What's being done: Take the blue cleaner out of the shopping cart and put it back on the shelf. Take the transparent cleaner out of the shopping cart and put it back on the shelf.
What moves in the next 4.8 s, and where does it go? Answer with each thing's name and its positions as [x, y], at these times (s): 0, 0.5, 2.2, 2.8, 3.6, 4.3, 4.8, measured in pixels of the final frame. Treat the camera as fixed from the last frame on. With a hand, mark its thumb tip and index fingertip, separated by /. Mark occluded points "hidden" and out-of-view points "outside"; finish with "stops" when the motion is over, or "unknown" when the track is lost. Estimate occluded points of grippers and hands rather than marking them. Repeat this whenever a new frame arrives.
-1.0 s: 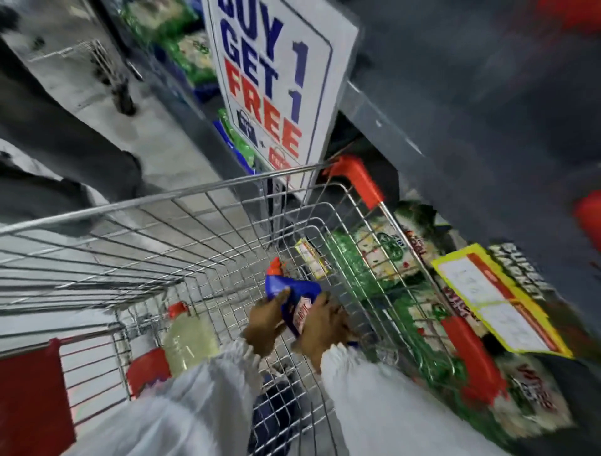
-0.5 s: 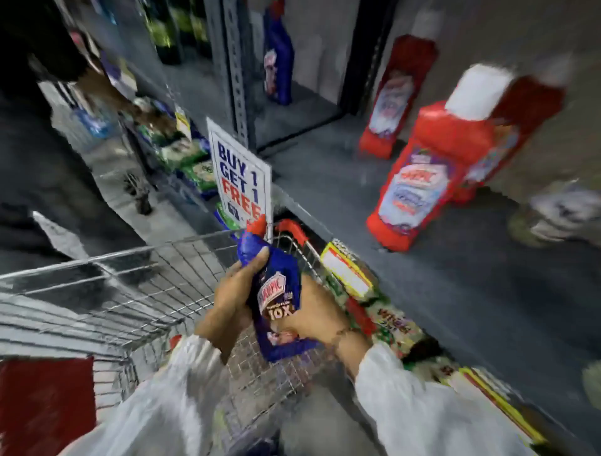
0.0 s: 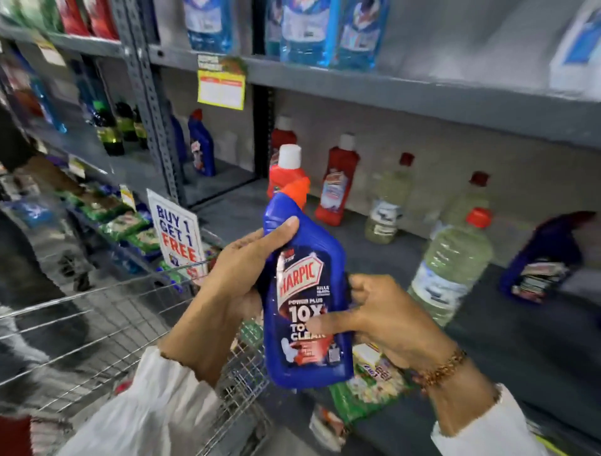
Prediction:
blue Harpic toilet cleaner bottle: [305, 296] [543, 335] hidden hidden hidden [550, 312] hidden
clear bleach bottle with red cap: hidden hidden [132, 426] [134, 338] [227, 276] [375, 244] [360, 254]
left hand: [302, 231]/[308, 239] [579, 296]/[561, 292] [106, 398]/[109, 415] [131, 295]/[128, 306] [237, 228]/[230, 220] [390, 246]/[383, 205] [156, 292]/[157, 289]
right hand: [310, 337]/[312, 308] [527, 377]/[548, 339] [116, 431]/[127, 432] [120, 369]/[126, 350] [206, 324]/[224, 294] [345, 268]/[385, 262] [171, 326]/[178, 318]

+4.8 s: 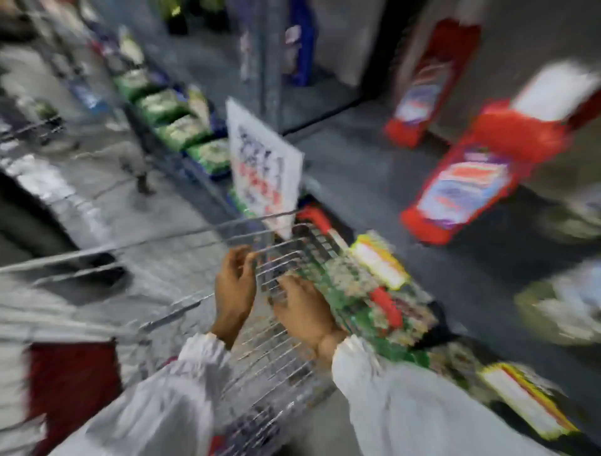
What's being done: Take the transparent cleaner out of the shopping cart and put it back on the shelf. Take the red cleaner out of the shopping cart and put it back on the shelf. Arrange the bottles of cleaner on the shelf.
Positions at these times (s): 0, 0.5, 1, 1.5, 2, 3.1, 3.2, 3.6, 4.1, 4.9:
clear bleach bottle with red cap: [566, 306] [566, 306] [566, 306] [566, 306] [566, 306] [566, 306] [566, 306] [566, 306] [566, 306] outside
red Harpic bathroom cleaner bottle: hidden [187, 398] [191, 358] [225, 275] [363, 128] [392, 110] [392, 110] [391, 107] [389, 113] [389, 113]
red Harpic bathroom cleaner bottle: [488, 167] [488, 167] [488, 167] [488, 167] [488, 167] [501, 167] [499, 166] [498, 169] stops
left hand: [256, 256]/[256, 251] [172, 352]/[177, 359] [187, 311]/[189, 317] [229, 196]/[231, 200] [419, 90]/[365, 50] [391, 175]/[360, 140] [391, 176]/[361, 141] [391, 170]/[358, 137] outside/[574, 266] [590, 346]/[557, 271]
right hand: [272, 303]/[277, 289] [200, 399]/[204, 396] [188, 373]/[186, 356] [226, 308]/[214, 262] [334, 155]/[368, 128] [419, 193]/[479, 199] [418, 193]/[475, 202] [418, 193]/[487, 211] outside outside

